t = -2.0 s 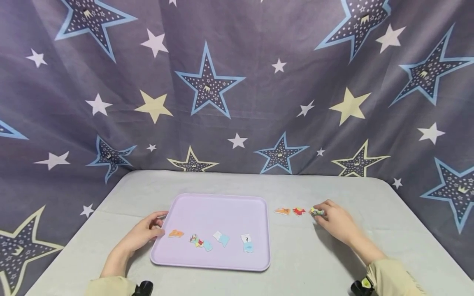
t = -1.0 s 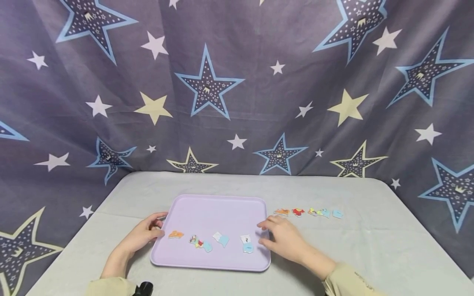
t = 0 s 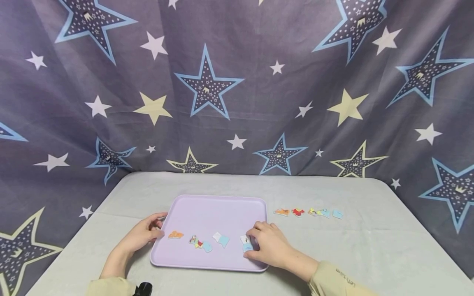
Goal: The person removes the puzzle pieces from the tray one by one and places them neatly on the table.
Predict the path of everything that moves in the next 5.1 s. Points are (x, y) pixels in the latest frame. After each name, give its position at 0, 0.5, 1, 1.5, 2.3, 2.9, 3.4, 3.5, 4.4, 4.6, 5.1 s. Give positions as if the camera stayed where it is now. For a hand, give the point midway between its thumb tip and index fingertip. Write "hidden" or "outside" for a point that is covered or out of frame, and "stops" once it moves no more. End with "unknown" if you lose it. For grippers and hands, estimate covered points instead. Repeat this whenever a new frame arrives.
white and blue puzzle piece with dark mark: (247, 243) (246, 241) (247, 240) (248, 241) (270, 228) (282, 227) stops
right hand: (242, 244) (243, 241) (242, 241) (245, 241) (266, 228) (279, 226) (280, 224) (279, 224) (229, 233) (221, 239) (215, 241)

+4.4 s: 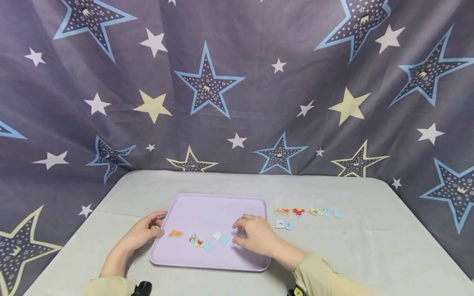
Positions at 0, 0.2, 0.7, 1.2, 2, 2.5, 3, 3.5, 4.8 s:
plain white and blue puzzle piece: (221, 238) (221, 238) (219, 238) (218, 240) (230, 239) (246, 230) (276, 224) (296, 221) (301, 222)
right hand: (229, 233) (221, 238) (215, 240) (217, 239) (227, 239) (242, 230) (271, 223) (292, 220) (292, 219)

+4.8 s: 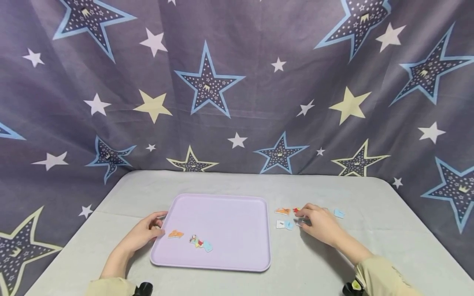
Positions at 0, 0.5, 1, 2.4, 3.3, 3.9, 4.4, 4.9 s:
multicolored cartoon puzzle piece with blue end: (201, 243) (201, 243) (201, 243) (199, 248) (212, 237) (240, 232) (279, 222) (310, 223)
right hand: (293, 219) (259, 222) (221, 234) (202, 242) (214, 234) (240, 230) (277, 221) (308, 221)

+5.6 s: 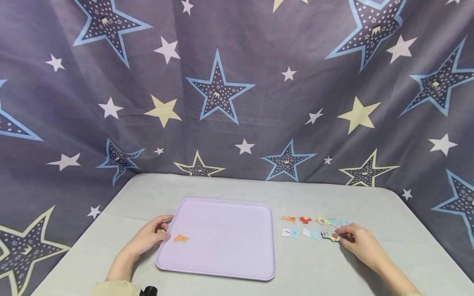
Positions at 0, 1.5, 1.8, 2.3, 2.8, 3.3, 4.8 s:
right hand: (332, 235) (259, 228) (242, 229) (216, 233) (194, 236) (181, 237) (181, 241)

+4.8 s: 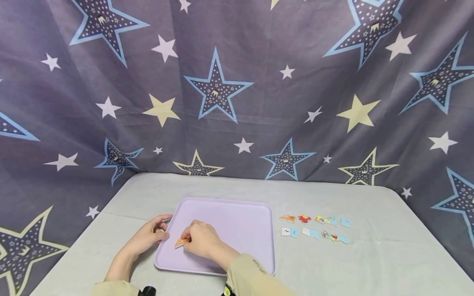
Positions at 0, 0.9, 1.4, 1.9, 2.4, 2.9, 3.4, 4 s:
orange puzzle piece: (181, 243) (194, 249) (220, 243) (249, 238) (274, 232) (297, 230) (323, 229) (347, 232)
right hand: (180, 240) (194, 247) (217, 241) (246, 236) (270, 232) (293, 231) (319, 228) (342, 231)

